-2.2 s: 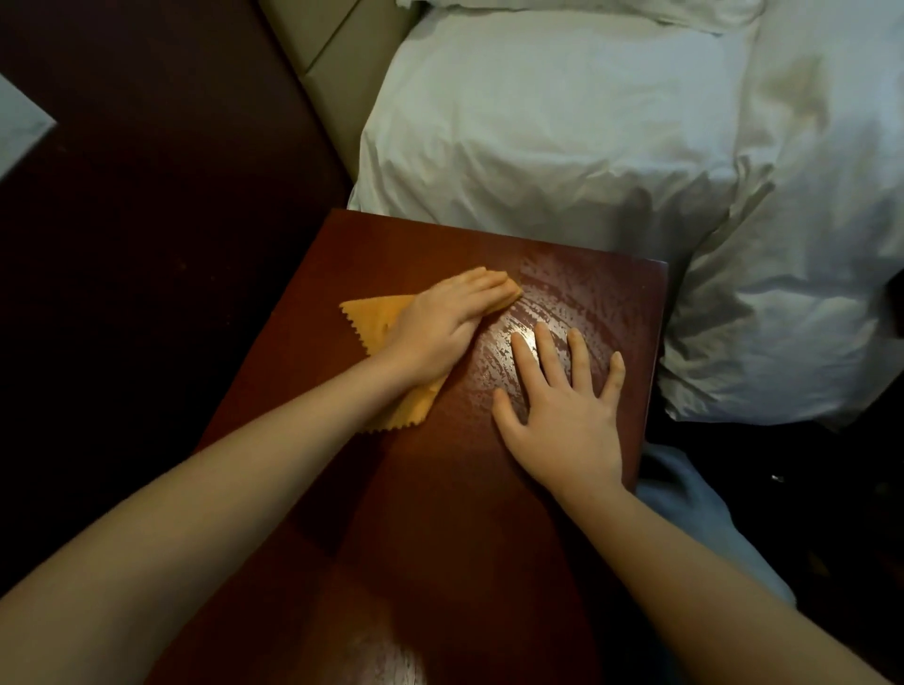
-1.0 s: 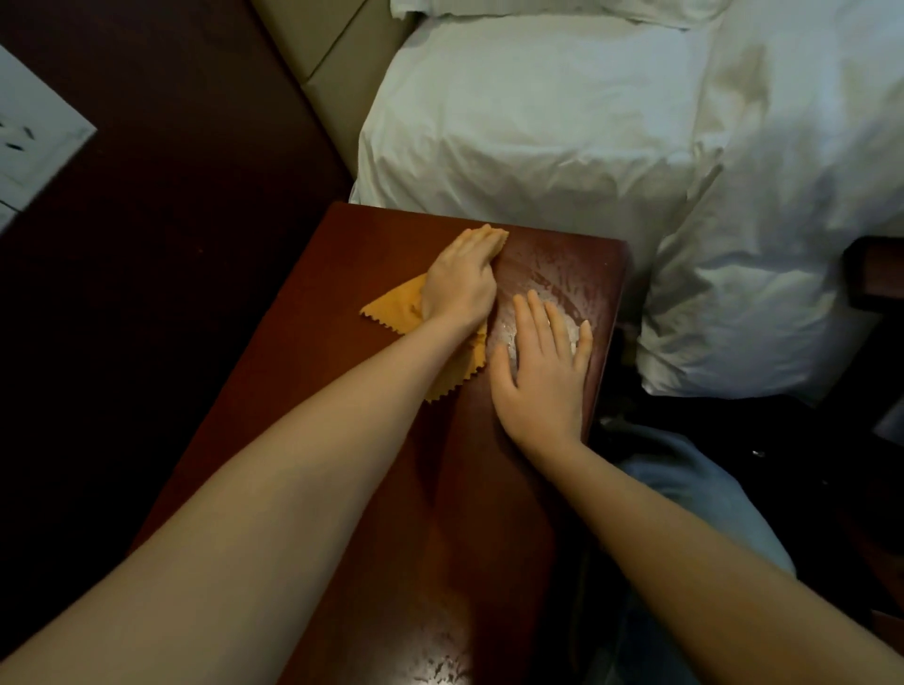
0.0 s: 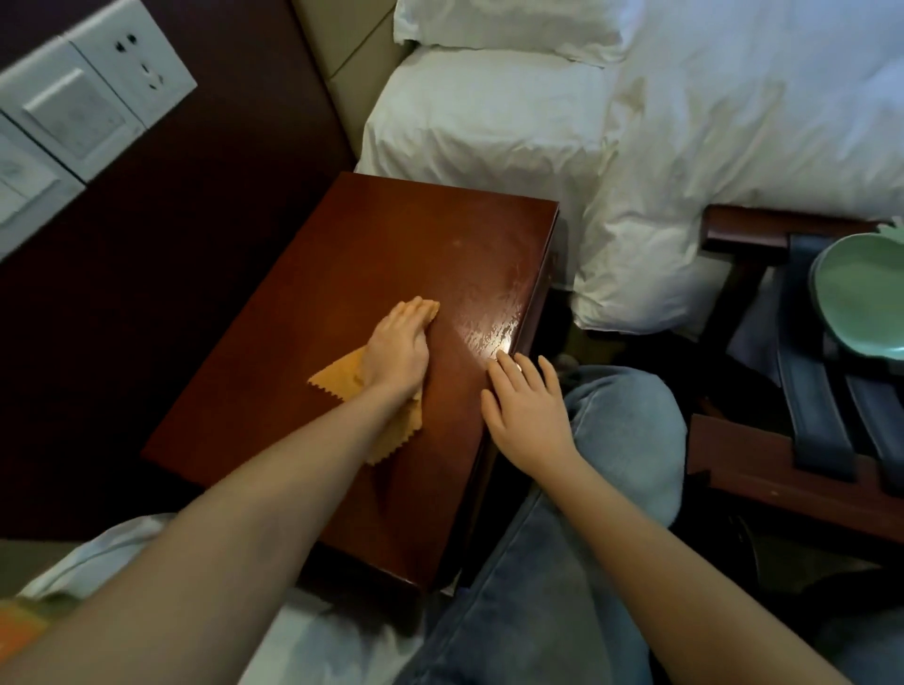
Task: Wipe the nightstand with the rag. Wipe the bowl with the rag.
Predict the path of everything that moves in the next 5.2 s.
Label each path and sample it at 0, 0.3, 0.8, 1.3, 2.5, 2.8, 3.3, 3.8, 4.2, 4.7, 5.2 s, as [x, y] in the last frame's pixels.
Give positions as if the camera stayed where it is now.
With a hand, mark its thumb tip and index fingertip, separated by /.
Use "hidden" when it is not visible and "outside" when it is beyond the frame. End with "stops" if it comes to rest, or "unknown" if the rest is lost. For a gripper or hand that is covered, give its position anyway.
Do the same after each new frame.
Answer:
orange cleaning rag: [364, 387] [362, 449] [322, 467] [299, 508] [372, 484] [450, 375] [750, 386] [875, 356] [777, 355] [776, 350] outside
green apple-shaped bowl: [864, 294] [864, 294] [864, 294] [864, 294] [864, 294] [864, 294] [864, 294] [864, 294] [865, 297] [872, 305] outside
left hand: [420, 320]/[429, 295] [447, 408]/[471, 378] [399, 405]/[415, 373] [378, 453]/[401, 417] [378, 393]/[385, 367] [435, 310]/[426, 294] [767, 329]/[740, 352] [899, 294]/outside [859, 283]/[811, 291] [840, 272]/[829, 282] outside
right hand: [485, 391]/[494, 373] [483, 401]/[491, 372] [467, 420]/[469, 380] [477, 422]/[471, 381] [473, 422]/[464, 395] [441, 412]/[447, 399] [834, 278]/[786, 301] outside outside outside outside

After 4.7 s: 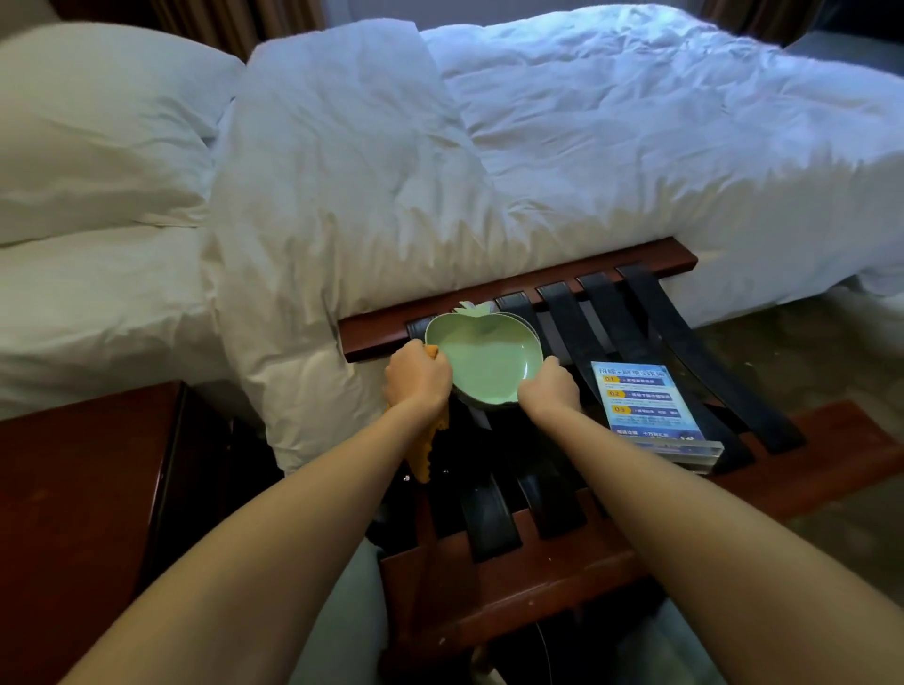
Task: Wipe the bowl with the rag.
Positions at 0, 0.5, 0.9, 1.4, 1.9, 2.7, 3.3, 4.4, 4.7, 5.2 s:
orange cleaning rag: [424, 441] [362, 356] [498, 410] [536, 386] [552, 383] [490, 301] [535, 465] [429, 411] [384, 554] [371, 586]
green apple-shaped bowl: [483, 356] [499, 358] [495, 359] [530, 341] [541, 352] [538, 380] [584, 372] [490, 487] [478, 471] [491, 480]
left hand: [430, 355]/[430, 364] [386, 323]/[340, 327] [540, 413]/[548, 358] [623, 495]/[671, 409] [569, 458]/[618, 381] [578, 349]/[603, 282] [523, 546]/[558, 491] [536, 458]/[567, 365] [476, 340]/[494, 289] [455, 392]/[431, 422]
right hand: [537, 384]/[544, 372] [577, 383]/[588, 326] [615, 405]/[635, 316] [710, 383]/[704, 302] [718, 361]/[693, 282] [678, 359]/[618, 294] [807, 416]/[793, 301] [619, 482]/[589, 367] [604, 477]/[574, 362] [612, 466]/[578, 381]

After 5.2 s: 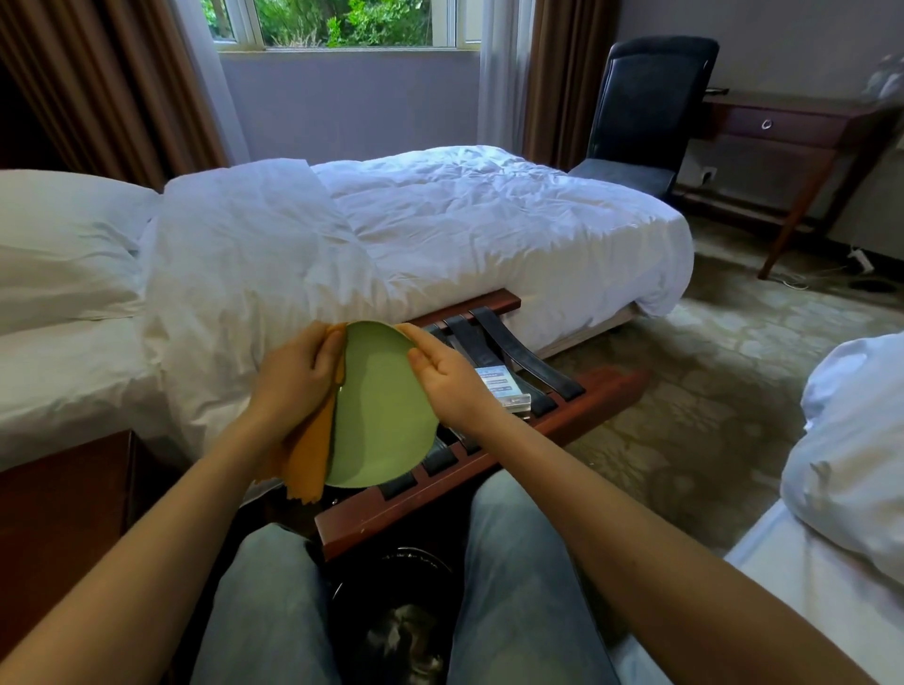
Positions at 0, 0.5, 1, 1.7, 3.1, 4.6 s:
orange cleaning rag: [311, 438] [327, 446] [335, 428] [340, 440] [264, 395] [297, 366]
green apple-shaped bowl: [376, 404] [383, 385] [390, 363] [393, 370] [356, 361] [355, 286]
left hand: [341, 331]/[334, 355] [325, 331]/[328, 338] [323, 325]/[327, 327] [321, 327]/[325, 334] [323, 288]/[337, 267] [274, 223]/[279, 218]
right hand: [410, 348]/[397, 323] [409, 338]/[410, 330] [431, 326]/[416, 305] [425, 359]/[428, 341] [383, 326]/[382, 311] [384, 296]/[389, 272]

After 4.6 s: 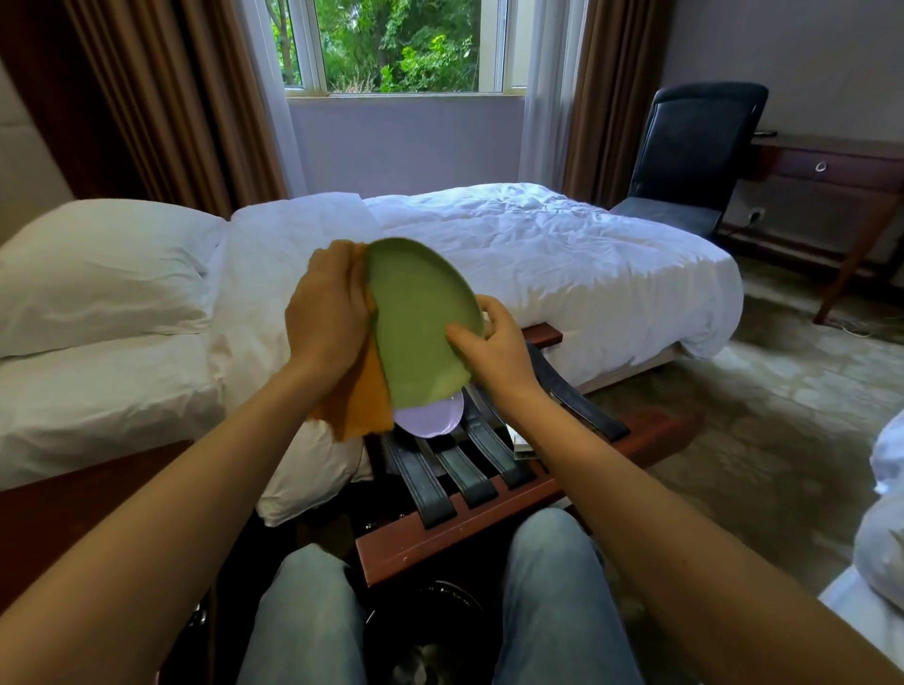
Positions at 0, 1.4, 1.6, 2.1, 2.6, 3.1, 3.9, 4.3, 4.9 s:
orange cleaning rag: [360, 391] [375, 403] [363, 418] [370, 455] [397, 448] [367, 396] [379, 491] [401, 483] [408, 460]
green apple-shaped bowl: [420, 319] [427, 358] [423, 387] [440, 433] [433, 381] [446, 408] [445, 473] [455, 481] [458, 481]
purple apple-shaped bowl: [428, 414] [428, 414] [428, 414] [428, 414] [428, 414] [428, 414] [428, 414] [424, 379] [431, 352]
left hand: [353, 259]/[355, 254] [377, 288]/[397, 265] [406, 330]/[428, 311] [415, 350]/[426, 333] [371, 333]/[377, 339] [321, 322]/[334, 299] [381, 398]/[376, 406] [408, 415]/[390, 427] [393, 394]/[399, 405]
right hand: [446, 329]/[451, 308] [455, 357]/[441, 327] [451, 356]/[431, 324] [443, 374]/[429, 348] [468, 372]/[465, 369] [455, 354]/[450, 352] [472, 440]/[469, 449] [473, 443]/[481, 456] [474, 442]/[485, 429]

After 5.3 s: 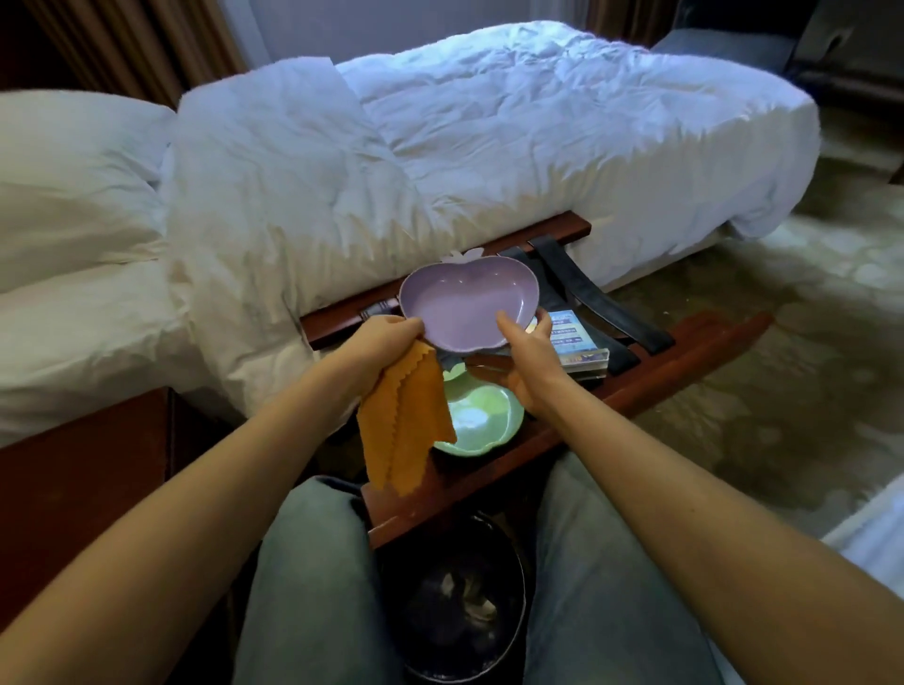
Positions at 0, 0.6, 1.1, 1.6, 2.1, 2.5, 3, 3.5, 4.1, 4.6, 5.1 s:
orange cleaning rag: [404, 412] [470, 368] [443, 363] [455, 349] [465, 361] [478, 358] [459, 363] [463, 378] [436, 342] [454, 341] [441, 356]
purple apple-shaped bowl: [469, 301] [477, 402] [459, 439] [447, 448] [439, 398] [439, 348] [452, 346] [449, 369] [437, 393] [411, 472] [420, 502]
left hand: [422, 326]/[429, 338] [455, 395]/[459, 376] [445, 351]/[438, 328] [457, 328]/[457, 321] [467, 332]/[475, 311] [486, 356]/[502, 340] [453, 352]/[462, 338] [459, 379]/[472, 361] [417, 313]/[429, 281] [454, 323]/[470, 314] [430, 336]/[447, 319]
right hand: [494, 315]/[517, 305] [515, 357]/[521, 320] [500, 355]/[503, 318] [495, 338]/[471, 323] [503, 321]/[503, 286] [508, 292]/[509, 258] [513, 291]/[516, 257] [511, 309]/[516, 276] [492, 305]/[489, 263] [486, 351]/[474, 335] [473, 351]/[459, 334]

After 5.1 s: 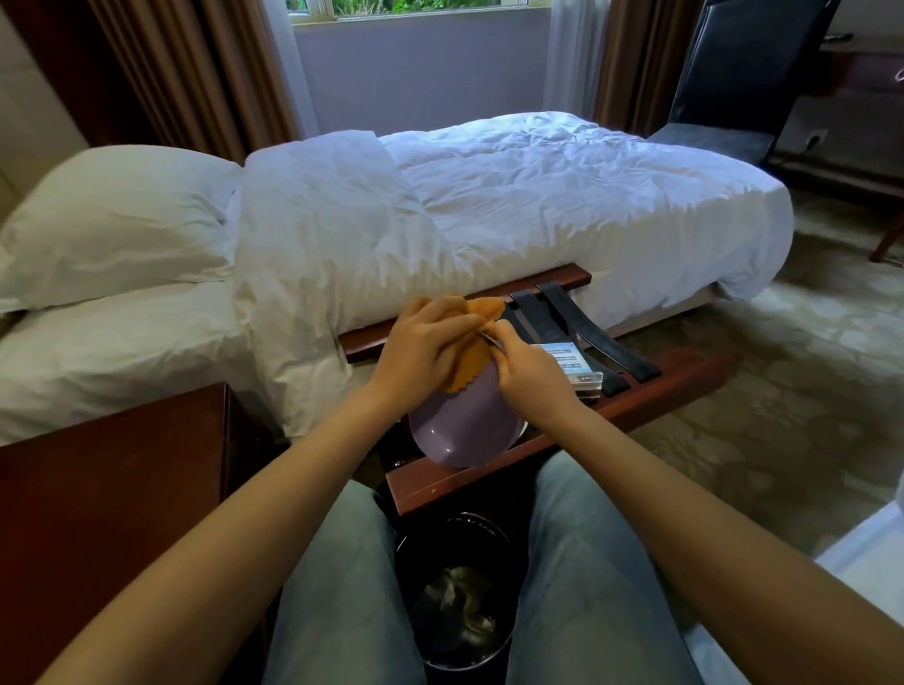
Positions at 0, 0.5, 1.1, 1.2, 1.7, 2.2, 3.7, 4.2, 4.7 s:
orange cleaning rag: [469, 346] [412, 352] [432, 354] [428, 365] [428, 346] [416, 342] [404, 335] [432, 329] [451, 359]
purple apple-shaped bowl: [463, 403] [459, 360] [457, 394] [458, 396] [454, 384] [466, 334] [452, 339] [464, 363] [483, 389]
left hand: [462, 329]/[474, 320] [398, 323]/[393, 355] [435, 337]/[433, 326] [432, 335]/[423, 331] [422, 308]/[415, 315] [399, 310]/[393, 337] [389, 297]/[390, 320] [427, 290]/[425, 280] [450, 319]/[445, 305]
right hand: [492, 344]/[482, 334] [485, 375]/[488, 341] [494, 365]/[476, 354] [490, 364]/[472, 354] [463, 331]/[451, 315] [507, 338]/[499, 328] [489, 339]/[490, 306] [517, 309]/[501, 305] [495, 318]/[492, 320]

